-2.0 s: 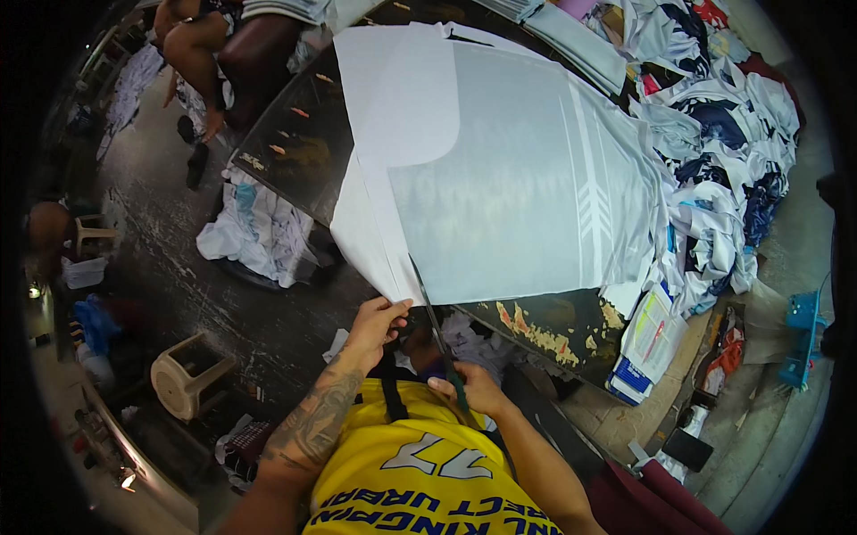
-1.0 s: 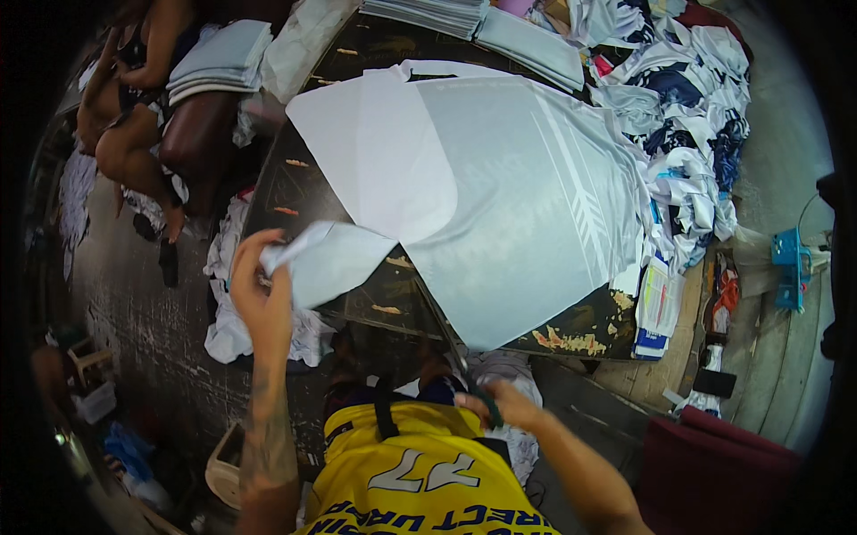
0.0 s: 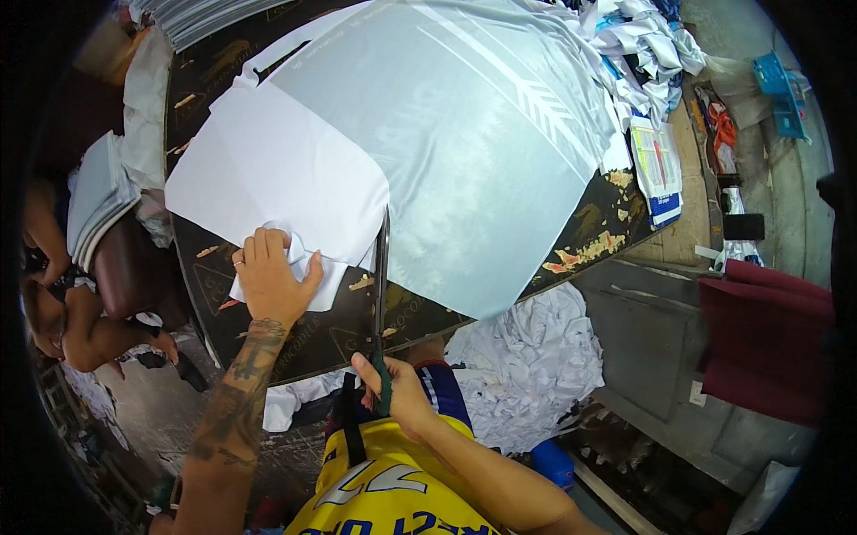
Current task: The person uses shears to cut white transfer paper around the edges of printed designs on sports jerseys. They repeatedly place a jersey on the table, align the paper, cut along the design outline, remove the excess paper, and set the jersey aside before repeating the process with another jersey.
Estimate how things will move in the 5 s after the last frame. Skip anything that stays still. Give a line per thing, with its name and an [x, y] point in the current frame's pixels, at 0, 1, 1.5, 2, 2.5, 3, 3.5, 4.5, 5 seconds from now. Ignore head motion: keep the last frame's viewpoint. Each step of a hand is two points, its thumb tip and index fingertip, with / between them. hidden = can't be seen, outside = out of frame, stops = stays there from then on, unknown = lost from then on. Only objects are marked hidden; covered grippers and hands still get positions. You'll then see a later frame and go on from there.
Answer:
large green-handled shears: [379, 314] [426, 225] [403, 181] [386, 178] [337, 137] [562, 204] [599, 324] [580, 241] [562, 251]
light grey jersey fabric: [469, 140] [469, 140] [469, 140] [469, 140] [469, 140] [469, 140] [484, 129] [351, 222] [390, 212]
white fabric offcut: [281, 181] [273, 189] [266, 193] [268, 200] [265, 200] outside hidden hidden hidden
left hand: [313, 255]/[286, 246] [318, 273]/[287, 259] [327, 279]/[296, 268] [328, 285]/[297, 271] [336, 290]/[302, 271] outside [554, 16]/[545, 5] [362, 246]/[346, 206] [472, 65]/[466, 54]
right hand: [352, 356]/[368, 384] [438, 271]/[467, 285] [416, 221]/[453, 230] [394, 217]/[437, 224] [334, 168]/[382, 179] [560, 249]/[563, 269] [580, 354]/[579, 367] [574, 265]/[580, 286] [552, 280]/[562, 286]

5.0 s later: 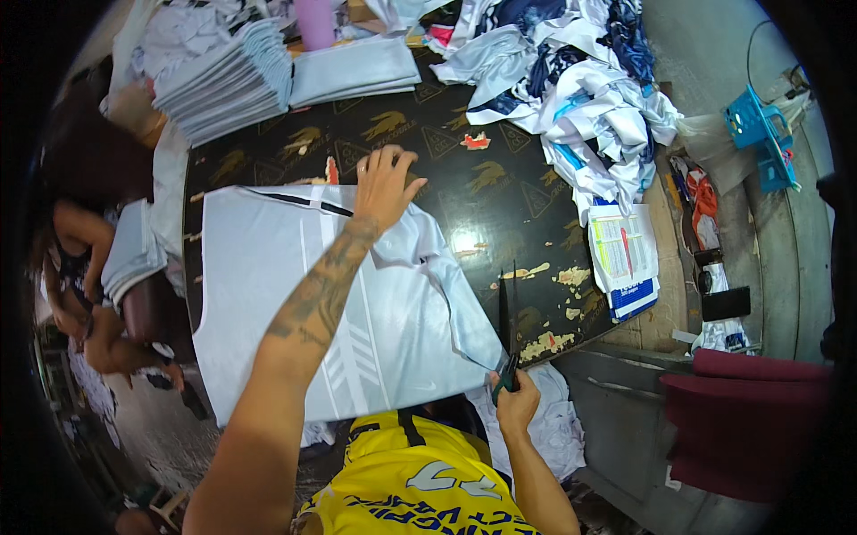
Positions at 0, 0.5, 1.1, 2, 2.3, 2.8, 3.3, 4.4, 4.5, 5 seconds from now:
large green-handled shears: [509, 348] [511, 342] [594, 270] [542, 410] [498, 436] [463, 423] [471, 433] [448, 408] [447, 406] [426, 364]
light grey jersey fabric: [351, 308] [344, 292] [390, 262] [381, 278] [382, 284] [381, 291] [374, 276] [387, 290] [386, 291] [380, 283]
left hand: [416, 182]/[410, 172] [428, 224]/[420, 192] [392, 225]/[375, 190] [402, 403]/[399, 389] [399, 404]/[398, 398] [396, 393]/[396, 377] [427, 221]/[432, 205] [400, 409]/[406, 394] stops
right hand: [495, 375]/[507, 380] [503, 382]/[519, 365] [579, 299]/[587, 303] [535, 444]/[549, 446] [501, 470]/[506, 458] [459, 460]/[467, 446] [471, 473]/[485, 464] [446, 452]/[465, 455] [440, 446]/[461, 454] [416, 407]/[439, 416]

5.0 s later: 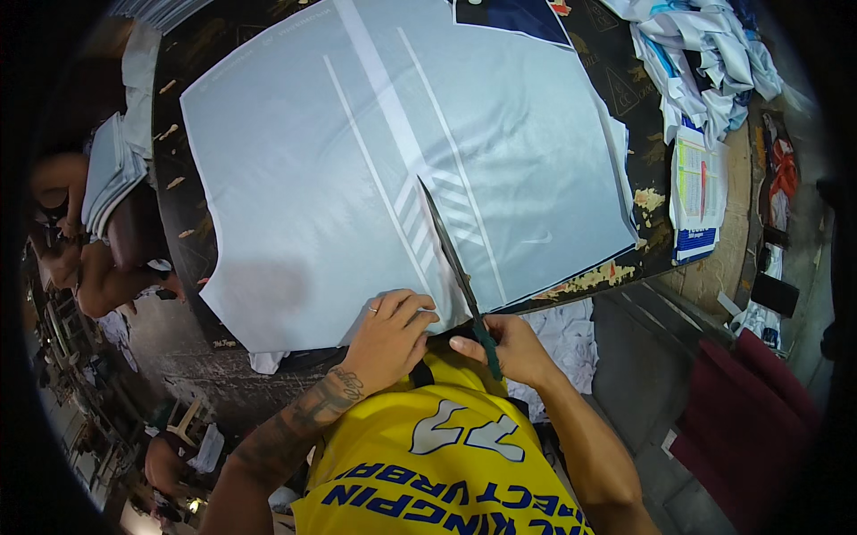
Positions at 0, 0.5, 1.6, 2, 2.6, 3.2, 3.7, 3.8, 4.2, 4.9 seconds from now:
large green-handled shears: [463, 284] [436, 197] [581, 146] [660, 209] [657, 222] stops
light grey jersey fabric: [408, 167] [396, 145] [392, 140] [507, 179] [207, 491] [308, 197] [332, 194] [314, 190] [333, 252] [329, 184]
left hand: [422, 340]/[434, 321] [419, 347]/[431, 334] [362, 22]/[348, 3] outside unknown
right hand: [446, 338]/[470, 345] [419, 263]/[456, 281] [554, 174]/[569, 194] [640, 240]/[659, 229] [522, 392]/[502, 387] [428, 337]/[430, 325] [464, 299]/[482, 293] [465, 302]/[474, 294] [536, 335]/[528, 313] [392, 87]/[400, 70]

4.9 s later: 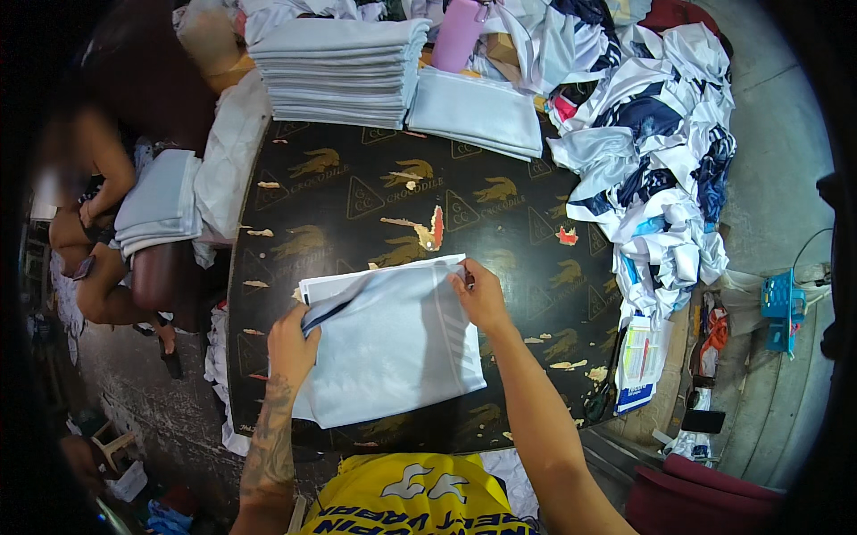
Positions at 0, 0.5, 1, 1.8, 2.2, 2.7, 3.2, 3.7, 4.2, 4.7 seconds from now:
light grey jersey fabric: [391, 341] [401, 351] [579, 300] [523, 341] [532, 114] [420, 77] [339, 39] [333, 34] stops
navy printed jersey fabric numbered 13: hidden hidden hidden hidden hidden hidden hidden [605, 161] [583, 168] [534, 313]
left hand: [317, 329]/[311, 312] [452, 280]/[449, 266] [481, 351]/[499, 340] [467, 347]/[450, 333] [460, 133]/[435, 107] [273, 45]/[244, 14] [279, 45]/[259, 33] [408, 262]/[369, 222] [409, 293]/[356, 234] [432, 277]/[394, 248]
right hand: [451, 284]/[458, 271] [467, 384]/[472, 392] [587, 393]/[594, 376] [574, 361]/[585, 349] [610, 170]/[626, 146] [584, 42]/[601, 10] [404, 42]/[427, 23] [573, 151]/[578, 158] [593, 159]/[599, 158] [494, 407]/[492, 393]

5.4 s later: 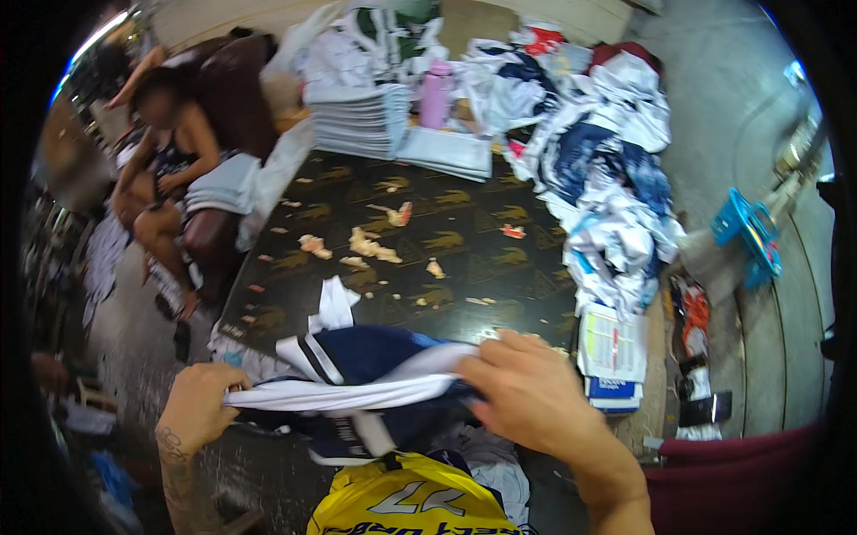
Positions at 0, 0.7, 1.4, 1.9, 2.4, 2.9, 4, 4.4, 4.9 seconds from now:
large green-handled shears: [571, 372] [571, 372] [571, 372] [571, 372] [571, 372] hidden [518, 416] [508, 408] [457, 368]
navy printed jersey fabric numbered 13: [368, 388] [354, 322] [277, 386] [360, 302] [338, 356] [431, 289] [429, 277] stops
navy and white jersey fabric piece: hidden hidden hidden hidden hidden [309, 310] [321, 312] [322, 321] [307, 314]
left hand: [242, 411]/[245, 388] [290, 315]/[280, 292] [144, 349]/[140, 332] [277, 265]/[262, 242] [287, 261]/[273, 233] [338, 209]/[323, 186] [466, 412]/[466, 408] stops
right hand: [470, 408]/[462, 378] [413, 349]/[411, 313] [449, 397]/[432, 380] [418, 253]/[425, 214] [409, 393]/[430, 366] [514, 317]/[529, 287] [534, 451]/[539, 440] [521, 439]/[540, 435] [473, 402]/[498, 405]

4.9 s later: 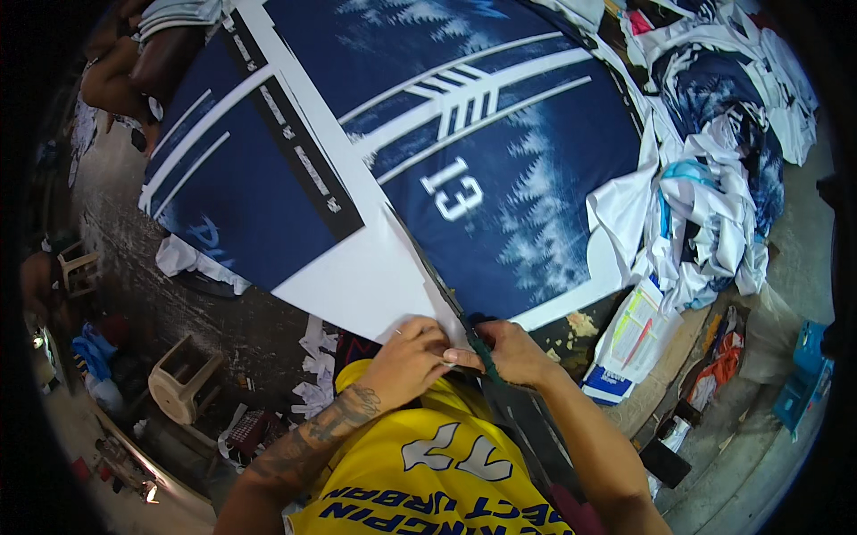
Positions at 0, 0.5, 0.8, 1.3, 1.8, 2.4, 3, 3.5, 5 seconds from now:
large green-handled shears: [449, 301] [400, 220] [377, 174] [319, 87] [277, 27] [625, 328] outside hidden hidden
navy printed jersey fabric numbered 13: [455, 134] [464, 116] [464, 116] [464, 116] [464, 116] [464, 116] [464, 116] [464, 116] [697, 185]
navy and white jersey fabric piece: [248, 174] [245, 167] [251, 150] [234, 114] [225, 142] [241, 170] hidden [643, 89] hidden
left hand: [444, 368]/[444, 361] [214, 147]/[212, 145] [211, 56]/[205, 39] [229, 41]/[213, 24] [272, 73]/[227, 55] [133, 134]/[143, 134] [258, 472]/[284, 430] outside [138, 25]/[156, 5]
right hand: [453, 364]/[483, 359] [393, 284]/[440, 296] [356, 220]/[407, 246] [288, 118]/[346, 151] [260, 60]/[303, 80] [593, 350]/[605, 353] unknown

